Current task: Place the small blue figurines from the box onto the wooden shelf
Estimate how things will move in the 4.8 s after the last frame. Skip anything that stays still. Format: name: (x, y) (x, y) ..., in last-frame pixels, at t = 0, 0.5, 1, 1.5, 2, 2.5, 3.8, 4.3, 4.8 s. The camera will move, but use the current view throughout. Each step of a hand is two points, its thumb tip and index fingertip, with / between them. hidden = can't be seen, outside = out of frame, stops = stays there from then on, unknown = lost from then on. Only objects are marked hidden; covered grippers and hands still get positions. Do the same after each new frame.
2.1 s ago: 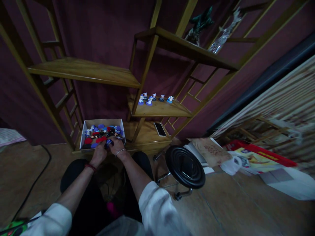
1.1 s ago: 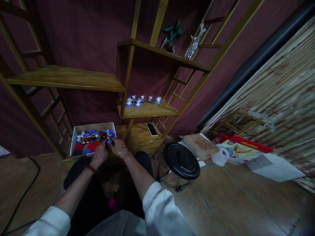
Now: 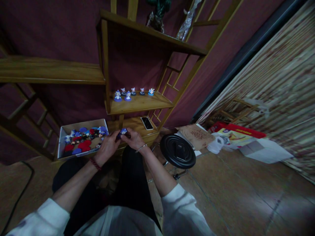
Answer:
small purple-blue figurine on round base: (123, 132) (132, 125) (134, 117) (135, 111) (136, 105) (135, 103) (138, 103) (139, 102) (140, 98)
left hand: (120, 138)/(122, 131) (129, 131)/(132, 125) (133, 124)/(133, 119) (133, 118)/(135, 114) (134, 111)/(135, 108) (134, 108)/(133, 104) (134, 108)/(137, 106) (136, 108)/(138, 106) (141, 107)/(141, 103)
right hand: (121, 136)/(121, 133) (131, 128)/(131, 127) (134, 120)/(133, 117) (134, 115)/(133, 111) (136, 107)/(135, 106) (135, 105)/(134, 103) (137, 104)/(137, 104) (138, 104)/(138, 103) (139, 100)/(139, 99)

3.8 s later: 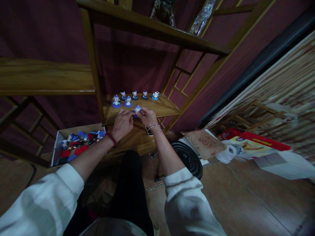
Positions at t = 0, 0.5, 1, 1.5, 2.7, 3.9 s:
small purple-blue figurine on round base: (137, 111) (139, 110) (141, 105) (140, 102) stops
left hand: (132, 118)/(136, 115) (134, 118)/(137, 115) (140, 117)/(141, 111) (141, 116)/(141, 112) (143, 112)/(139, 111) (143, 112)/(140, 110)
right hand: (136, 112)/(136, 111) (138, 112)/(138, 111) (139, 107)/(140, 106) (139, 104)/(140, 102) stops

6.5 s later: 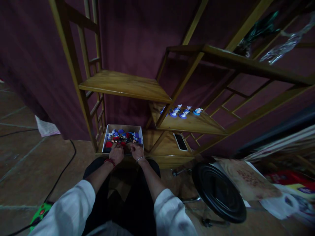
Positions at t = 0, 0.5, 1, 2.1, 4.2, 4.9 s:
left hand: (123, 150)/(124, 150) (117, 148)/(119, 148) (115, 150)/(118, 146) (118, 148)/(121, 147) (126, 146)/(127, 146) (129, 143)/(130, 141)
right hand: (133, 148)/(129, 147) (132, 149)/(129, 148) (130, 150)/(130, 148) (129, 148)/(127, 144) (133, 143)/(132, 140) (134, 142)/(130, 141)

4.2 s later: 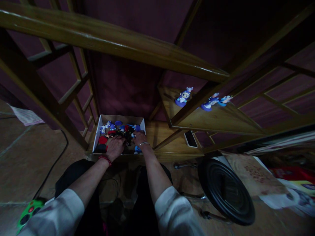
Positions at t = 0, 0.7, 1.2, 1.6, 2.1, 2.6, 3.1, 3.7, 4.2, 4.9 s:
small white and blue figurine: hidden (131, 138) (129, 134) (130, 133) (134, 132) (138, 130) (140, 134) (141, 133) (140, 131) (137, 133)
round light-blue figurine base: (137, 149) (137, 149) (137, 149) (137, 149) (137, 149) (137, 149) (137, 149) (137, 149) (132, 143) (125, 135)
left hand: (125, 143)/(125, 143) (128, 139)/(129, 136) (128, 137)/(128, 133) (128, 137)/(128, 133) (130, 139)/(132, 136) (135, 148)/(139, 146) (137, 150)/(141, 150) (134, 148)/(138, 150) (133, 146)/(137, 143) (126, 139)/(125, 132)
right hand: (134, 139)/(133, 135) (135, 138)/(130, 137) (133, 136)/(133, 128) (130, 136)/(130, 129) (134, 135)/(135, 129) (139, 134)/(139, 128) (140, 135)/(141, 130) (141, 135)/(141, 130) (140, 134)/(141, 128) (137, 135)/(138, 130)

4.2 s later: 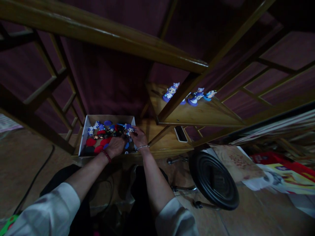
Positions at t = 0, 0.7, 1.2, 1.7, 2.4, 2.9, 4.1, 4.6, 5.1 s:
small white and blue figurine: (130, 130) (127, 132) (124, 131) (124, 130) (122, 130) (125, 129) (122, 134) (124, 136) (119, 138)
round light-blue figurine base: (124, 143) (116, 135) (111, 135) (112, 135) (117, 132) (118, 133) (118, 142) (114, 141) (100, 137)
left hand: (123, 146)/(128, 142) (115, 139)/(114, 131) (110, 140)/(111, 133) (111, 139)/(112, 132) (117, 136)/(117, 128) (118, 138)/(120, 128) (119, 148)/(121, 141) (116, 143)/(114, 137) (103, 140)/(100, 136)
right hand: (130, 133)/(131, 127) (127, 134)/(128, 129) (123, 134)/(125, 128) unknown

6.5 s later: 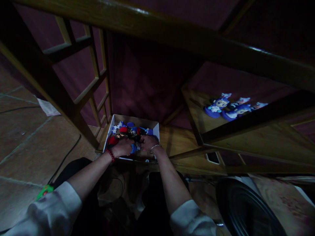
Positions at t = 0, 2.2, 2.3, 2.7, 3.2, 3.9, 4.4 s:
small white and blue figurine: hidden (139, 134) (141, 134) (147, 135) (151, 139) stops
round light-blue figurine base: (133, 148) (138, 152) (138, 152) (144, 156) (143, 148) (142, 144) (144, 147)
left hand: (134, 150)/(136, 148) (135, 150)/(137, 150) (136, 151)/(139, 151) (142, 156)/(146, 156) (143, 149)/(145, 147) (142, 145)/(143, 139) (143, 147)/(145, 143)
right hand: (140, 146)/(139, 144) (137, 135)/(139, 132) (142, 136)/(144, 134) (147, 138)/(149, 136) (150, 143)/(151, 138) (147, 141)/(148, 138) (147, 143)/(148, 139)

